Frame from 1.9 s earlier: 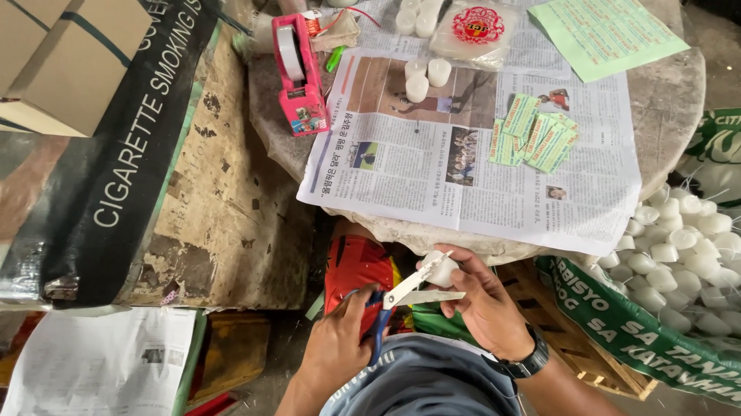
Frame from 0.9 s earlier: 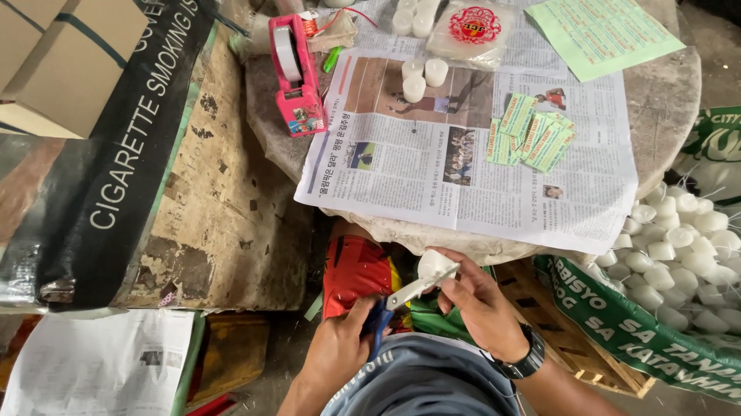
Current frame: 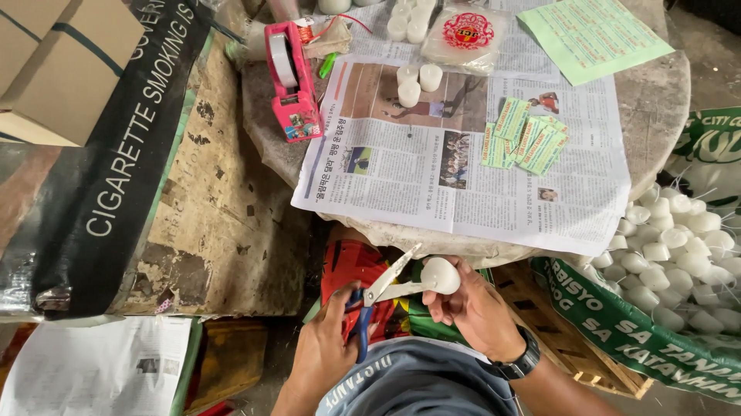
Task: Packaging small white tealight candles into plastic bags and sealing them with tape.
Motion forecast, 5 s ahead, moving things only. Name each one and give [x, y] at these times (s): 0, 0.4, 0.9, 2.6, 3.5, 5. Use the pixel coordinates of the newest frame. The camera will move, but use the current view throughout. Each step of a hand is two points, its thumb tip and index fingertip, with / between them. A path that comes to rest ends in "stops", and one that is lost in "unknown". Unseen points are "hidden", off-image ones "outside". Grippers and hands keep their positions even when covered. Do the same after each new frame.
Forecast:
blue-handled scissors: [368, 298] [352, 289] [336, 292] [391, 295] [377, 297] [330, 284]
small white tealight candle: [440, 276] [471, 175] [428, 94] stops
small white tealight candle: hidden hidden hidden [556, 202] [414, 271] [409, 111]
left hand: [373, 323]/[357, 286] [370, 320]/[350, 282] [354, 318]/[333, 284] [405, 331]/[383, 276] [387, 334]/[373, 297] [353, 313]/[339, 283]
right hand: [468, 263]/[428, 270] [464, 193]/[470, 160] [424, 98]/[436, 90] [559, 216]/[573, 192] [414, 283]/[415, 259] [545, 101]/[545, 95]

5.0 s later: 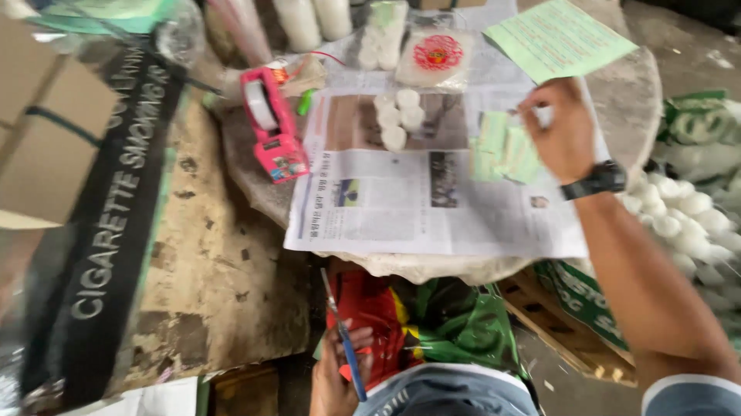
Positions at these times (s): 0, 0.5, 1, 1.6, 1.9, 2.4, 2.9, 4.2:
blue-handled scissors: [340, 325] [406, 321] [365, 327] [407, 331] [404, 331] [407, 331] [406, 332] [386, 333]
small white tealight candle: hidden hidden hidden [574, 207] [466, 287] [435, 310] [427, 309] [436, 295]
left hand: [369, 353]/[350, 322] [427, 356]/[409, 318] [399, 349]/[383, 327] [428, 367]/[404, 319] [420, 370]/[393, 323] [425, 371]/[401, 329] [425, 368]/[409, 340] [401, 361]/[377, 326]
right hand: [529, 113]/[527, 108] [665, 254]/[672, 247] [648, 247]/[650, 238] [602, 218]/[579, 192] [489, 281]/[453, 274] [451, 301]/[426, 296] [443, 305]/[421, 298] [457, 301]/[436, 277]

